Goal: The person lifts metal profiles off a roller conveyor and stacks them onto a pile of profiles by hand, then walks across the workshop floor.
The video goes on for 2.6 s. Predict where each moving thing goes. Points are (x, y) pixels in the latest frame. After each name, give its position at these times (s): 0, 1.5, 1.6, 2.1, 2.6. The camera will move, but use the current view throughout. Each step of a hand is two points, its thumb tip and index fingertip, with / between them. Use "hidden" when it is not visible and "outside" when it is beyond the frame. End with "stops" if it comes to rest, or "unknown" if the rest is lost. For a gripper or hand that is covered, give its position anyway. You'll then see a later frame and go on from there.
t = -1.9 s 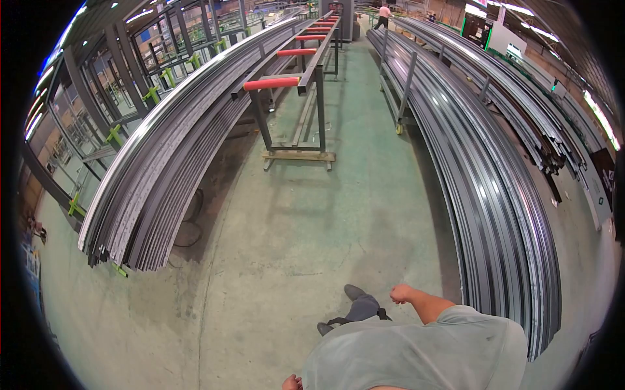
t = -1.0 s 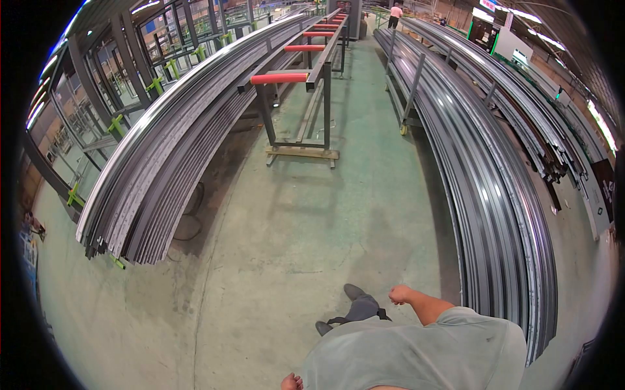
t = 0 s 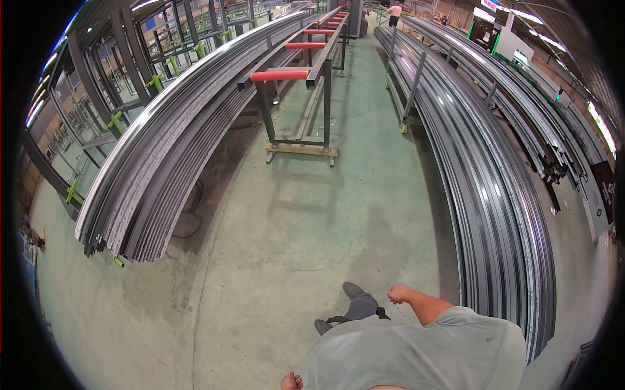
left hand: (292, 371)/(296, 372) (282, 370)/(287, 370) (268, 365)/(271, 365) (192, 313)/(188, 307) (170, 204)/(161, 179)
right hand: (390, 297)/(391, 300) (386, 294)/(387, 298) (384, 292)/(385, 296) (361, 270)/(363, 273) (313, 200)/(314, 204)

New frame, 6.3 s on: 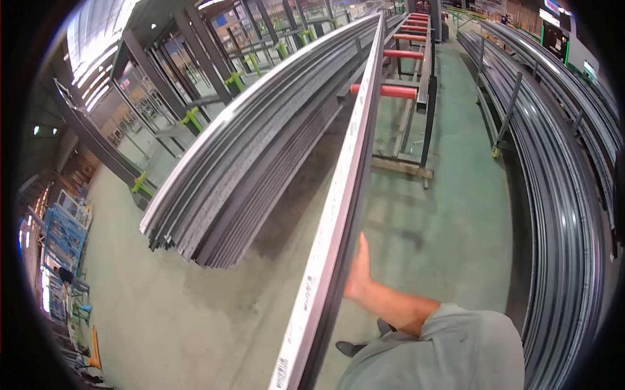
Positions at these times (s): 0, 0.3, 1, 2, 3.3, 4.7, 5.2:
long metal profile with white film: hidden hidden (178, 132) (182, 122) (191, 146) stops

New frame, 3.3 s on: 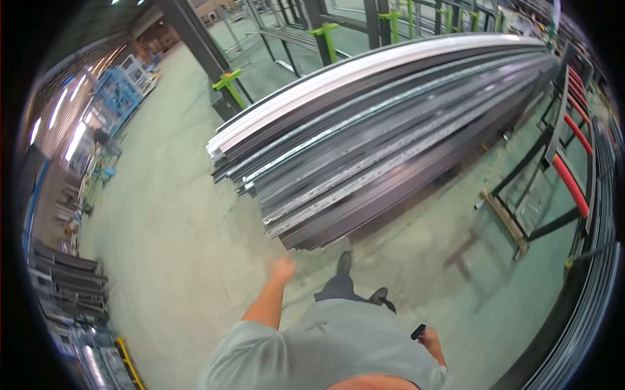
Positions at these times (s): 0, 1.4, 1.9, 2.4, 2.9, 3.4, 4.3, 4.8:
left hand: (295, 263)/(291, 259) outside outside outside outside outside outside outside
right hand: (423, 325)/(421, 327) (388, 375)/(389, 372) outside outside outside outside outside outside

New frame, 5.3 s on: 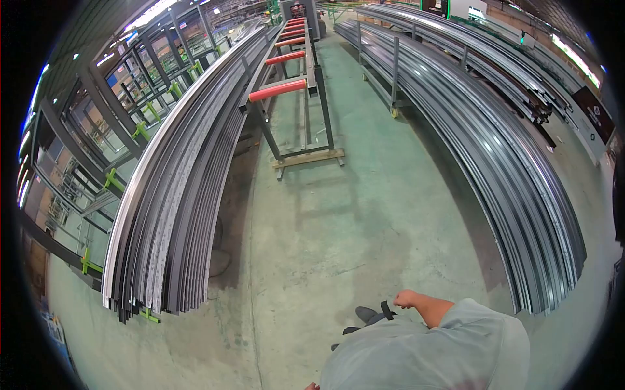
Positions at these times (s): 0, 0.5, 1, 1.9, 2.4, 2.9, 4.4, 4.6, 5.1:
left hand: (313, 381)/(322, 385) (312, 381)/(321, 385) (312, 380)/(320, 384) (309, 370)/(316, 374) (310, 370)/(316, 373) (310, 370)/(316, 373) (308, 369)/(312, 371) (308, 371)/(311, 372) (302, 374)/(305, 374)

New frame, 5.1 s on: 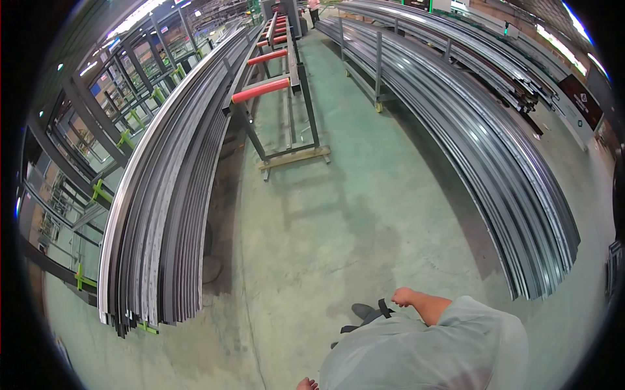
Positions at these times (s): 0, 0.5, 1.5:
left hand: (305, 376)/(309, 376) (288, 359)/(289, 359) (262, 328)/(250, 315)

